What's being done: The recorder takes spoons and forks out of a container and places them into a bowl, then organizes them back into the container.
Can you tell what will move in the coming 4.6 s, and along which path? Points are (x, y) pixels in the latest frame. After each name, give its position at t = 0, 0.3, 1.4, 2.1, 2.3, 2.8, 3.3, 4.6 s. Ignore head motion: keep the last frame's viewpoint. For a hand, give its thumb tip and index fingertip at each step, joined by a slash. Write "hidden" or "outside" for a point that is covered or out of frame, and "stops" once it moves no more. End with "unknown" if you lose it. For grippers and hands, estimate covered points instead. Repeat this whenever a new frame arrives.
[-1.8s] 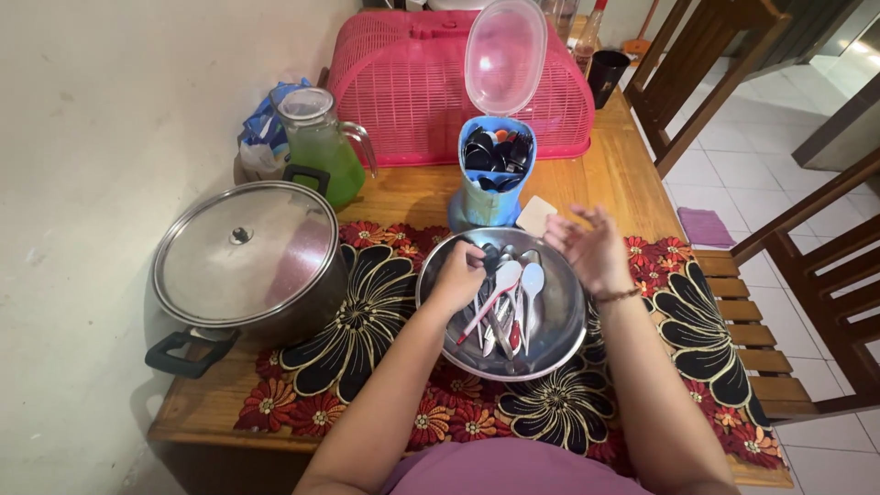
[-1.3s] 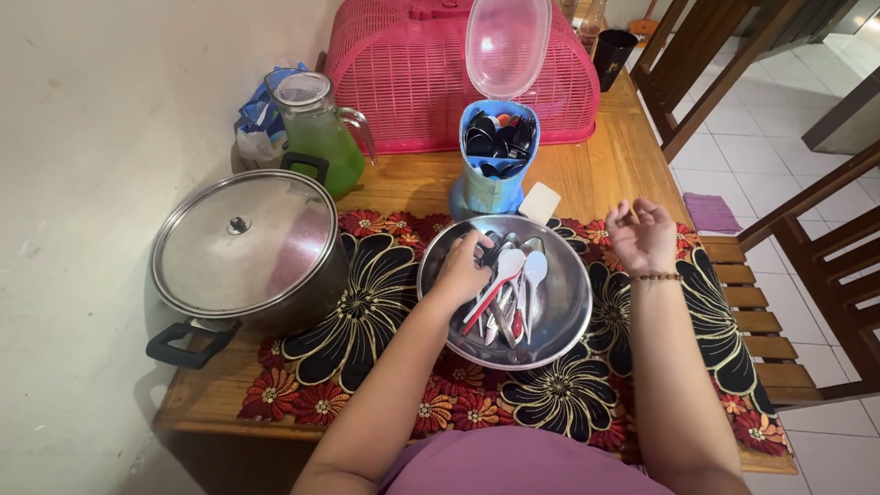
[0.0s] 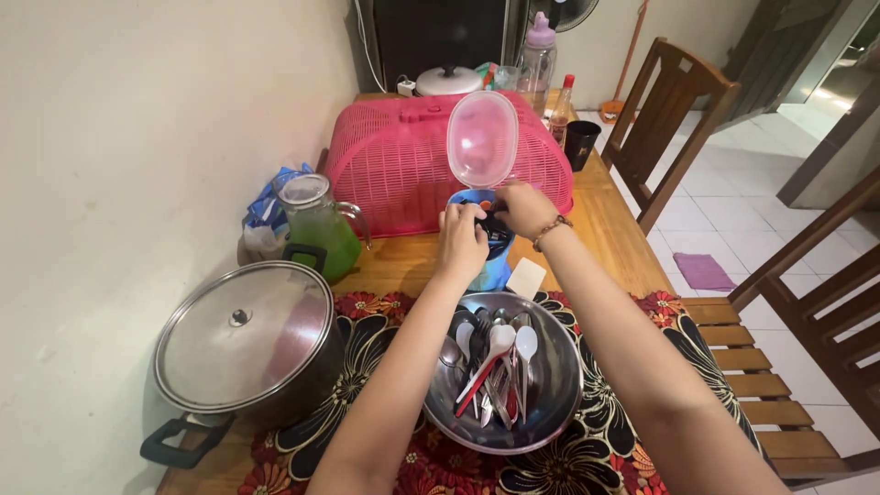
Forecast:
bunch of metal forks: hidden hidden (420, 216) (423, 222) (422, 220) (453, 266) (461, 318) (456, 333)
metal spoon: hidden hidden hidden (470, 219) (478, 195) (486, 290) (485, 331) (474, 351)
metal spoon: hidden hidden hidden (474, 219) (484, 200) (503, 298) (492, 332) (519, 343)
left hand: (478, 229)/(481, 218) (482, 229)/(480, 218) (428, 207)/(440, 224) (430, 214)/(440, 231) (426, 208)/(439, 232) (470, 248)/(472, 278) (482, 323)/(472, 328) (476, 337)/(471, 336)
right hand: (498, 217)/(498, 208) (504, 199)/(504, 195) (455, 235)/(450, 222) (475, 192)/(469, 187) (487, 169)/(481, 164) (524, 243)/(515, 229) (498, 318)/(502, 309) (514, 330)/(508, 305)

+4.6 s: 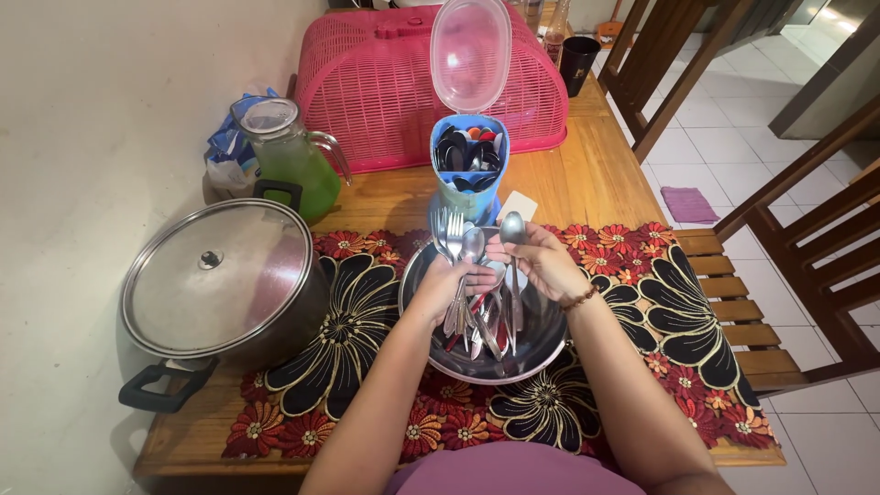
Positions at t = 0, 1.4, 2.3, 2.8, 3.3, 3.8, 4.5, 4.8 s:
bunch of metal forks: (451, 254) (456, 260) (459, 261) (466, 264) (447, 260) (463, 263) (444, 257) (456, 265)
metal spoon: (469, 272) (481, 265) (490, 279) (489, 283) (488, 287) hidden hidden hidden
left hand: (472, 258)/(466, 257) (471, 260)/(468, 259) (477, 258)/(483, 258) (484, 257)/(490, 259) (458, 253)/(469, 257) (477, 265)/(475, 261) (449, 246)/(459, 247) (470, 257)/(478, 259)
right hand: (510, 249)/(504, 225) (502, 247)/(499, 249) (497, 253)/(498, 260) (491, 253)/(490, 249) (505, 256)/(518, 258) (495, 252)/(500, 256) (486, 261)/(481, 269) (490, 251)/(483, 257)

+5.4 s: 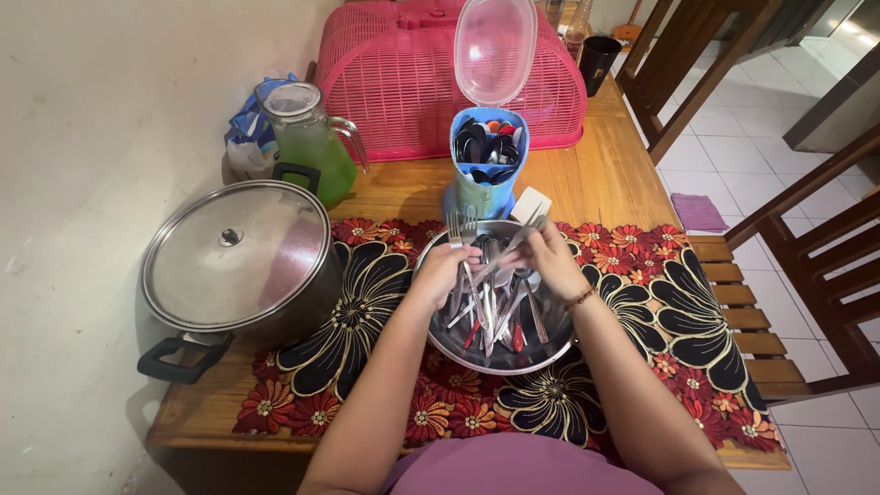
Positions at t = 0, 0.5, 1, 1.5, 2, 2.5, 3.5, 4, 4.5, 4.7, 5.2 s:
bunch of metal forks: (461, 258) (460, 260) (480, 270) (469, 280) (486, 288) stops
metal fork: (510, 249) (531, 287) hidden hidden hidden hidden hidden hidden hidden hidden hidden
metal fork: hidden hidden (501, 262) (523, 253) (517, 287) hidden hidden hidden hidden hidden hidden
left hand: (465, 245)/(475, 251) (466, 245)/(475, 251) (495, 255)/(495, 264) (468, 254)/(454, 252) (468, 256)/(453, 246) (480, 259)/(472, 247) (480, 142)/(483, 126) (478, 145)/(481, 118) (475, 139)/(473, 112) (478, 145)/(476, 105) (502, 132)/(483, 108)
right hand: (527, 232)/(522, 231) (525, 251)/(531, 255) (501, 248)/(503, 262) (531, 225)/(528, 238) (512, 247)/(516, 262) (507, 255)/(520, 264) (501, 124)/(499, 111) (489, 131)/(484, 125) (486, 123)/(479, 116) (484, 123)/(479, 114) (493, 105)/(486, 101)

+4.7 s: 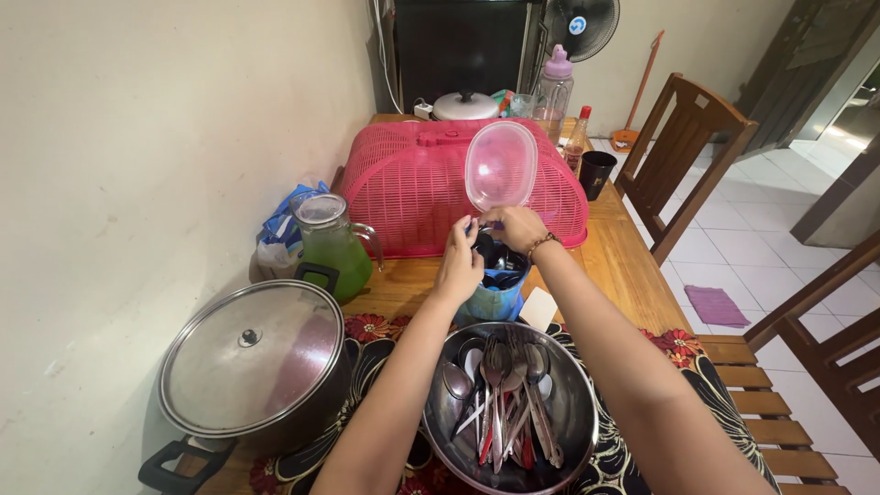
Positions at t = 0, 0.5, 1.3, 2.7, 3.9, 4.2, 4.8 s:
black plastic scoop: hidden hidden hidden (484, 199) (456, 202) (457, 195) (463, 197)
white plastic spoon: hidden (494, 231) (457, 171) (456, 193) (445, 206) stops
mint green plastic spoon: hidden hidden hidden hidden hidden (495, 225) (454, 203)
orange plastic spoon: hidden hidden (452, 163) (461, 192) hidden hidden hidden
pink plastic spoon: hidden hidden hidden (452, 195) (437, 210) stops
red plastic spoon: hidden hidden (454, 175) (458, 192) (445, 206) stops
left hand: (477, 257)/(474, 223) (500, 245)/(482, 223) (468, 179)/(474, 180) (482, 191)/(482, 214) (464, 216)/(461, 226) (465, 212)/(463, 219) (466, 206)/(466, 219)
right hand: (485, 233)/(479, 225) (491, 220)/(485, 217) (511, 142)/(505, 151) (480, 192)/(484, 196) (494, 240)/(489, 240) (499, 224)/(488, 223) (485, 204)/(470, 191)

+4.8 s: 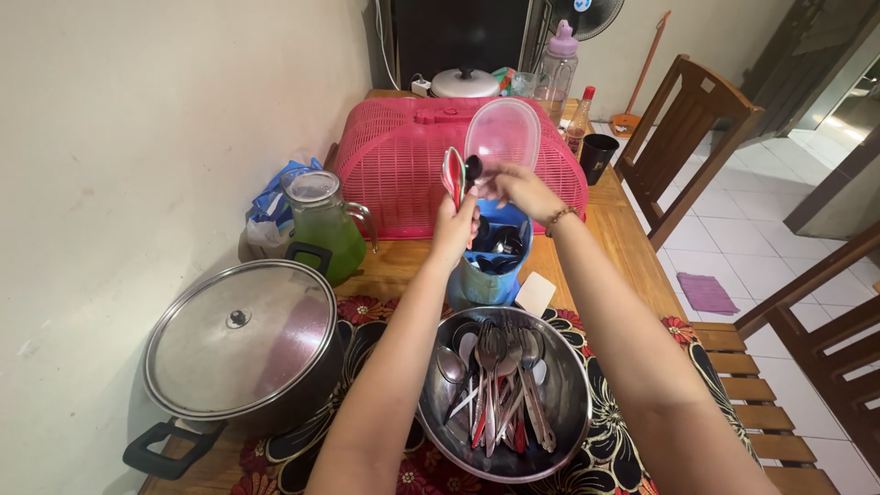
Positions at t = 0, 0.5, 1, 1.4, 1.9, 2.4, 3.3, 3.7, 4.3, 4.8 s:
black plastic scoop: (472, 177) (477, 182) (472, 184) (456, 171) (432, 176) (478, 209) (496, 322) (514, 337) (539, 361) (544, 382)
green plastic spoon: hidden hidden hidden (492, 202) (451, 168) (503, 211) (475, 447) stops
white plastic spoon: (454, 183) (461, 189) (456, 190) (443, 184) (425, 193) (458, 222) (475, 332) (488, 341) (479, 337) (505, 348)
mint green plastic spoon: (462, 184) (469, 189) (465, 190) (452, 182) (428, 188) (464, 219) (483, 323) (497, 331) (487, 329) (513, 345)
orange plastic spoon: hidden hidden hidden hidden (427, 192) (460, 219) (479, 344) (493, 348) (487, 336) (505, 360)
pink plastic spoon: (450, 187) (456, 191) (451, 193) (440, 186) (417, 199) (452, 225) hidden hidden hidden hidden
red plastic spoon: (457, 186) (463, 187) (460, 188) (449, 186) (427, 198) (461, 228) (471, 329) (484, 345) (476, 338) (495, 352)
left hand: (475, 188)/(474, 201) (480, 194)/(480, 210) (476, 199)/(475, 209) (466, 185)/(460, 186) (455, 190)/(446, 201) (493, 232)/(480, 241) (492, 330)/(488, 337) (508, 341)/(504, 356) (493, 335)/(490, 345) (507, 353)/(509, 367)
right hand: (494, 186)/(478, 172) (473, 227)/(487, 232) (473, 234)/(478, 229) (486, 203)/(487, 196) (456, 192)/(474, 212) (517, 183)/(507, 216) (505, 348)/(498, 323) (514, 326)/(512, 326) (535, 346)/(546, 328) (529, 318)/(519, 322)

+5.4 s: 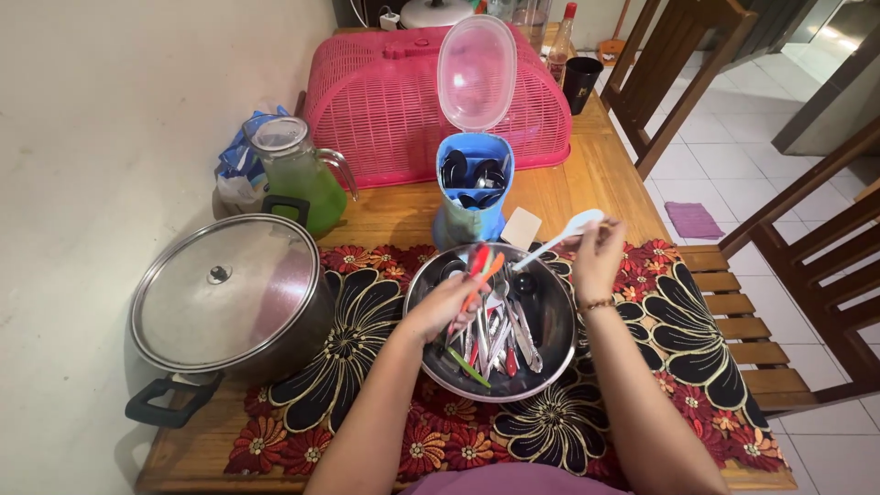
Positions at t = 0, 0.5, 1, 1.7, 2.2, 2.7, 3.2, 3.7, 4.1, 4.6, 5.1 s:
white plastic spoon: (558, 238) (522, 305) (525, 319) (525, 319) (525, 319) (525, 319) hidden hidden hidden hidden hidden
mint green plastic spoon: (484, 272) (472, 269) (492, 294) (443, 253) (476, 273) (526, 256) (527, 314) (535, 323) stops
orange plastic spoon: (483, 282) (476, 283) (478, 314) (448, 260) (478, 286) (478, 285) (475, 283) (512, 277) (521, 304) (515, 309) (515, 309)
pink plastic spoon: hidden hidden hidden hidden hidden hidden (462, 280) (467, 281) (464, 268) (511, 280) (531, 311)
red plastic spoon: (472, 279) (459, 276) (482, 287) (435, 260) (465, 276) (466, 279) (460, 279) (464, 278) (454, 278) (466, 283) (458, 273)
left hand: (480, 274)/(484, 288) (478, 272)/(475, 267) (496, 292)/(498, 295) (442, 254)/(452, 258) (476, 273)/(481, 269) (475, 272)/(483, 276) (476, 277)/(480, 271) (481, 280)/(492, 276) (466, 268)/(479, 269) (481, 277)/(496, 274) (462, 260)/(470, 267)
right hand: (597, 225)/(599, 220) (517, 274)/(515, 243) (503, 262)/(496, 252) (499, 278)/(486, 253) (505, 252)/(494, 248) (568, 229)/(563, 226) (518, 266)/(532, 236) (534, 240)/(525, 259) (508, 269)/(531, 251) (525, 249)/(515, 253) (509, 277)/(512, 260)

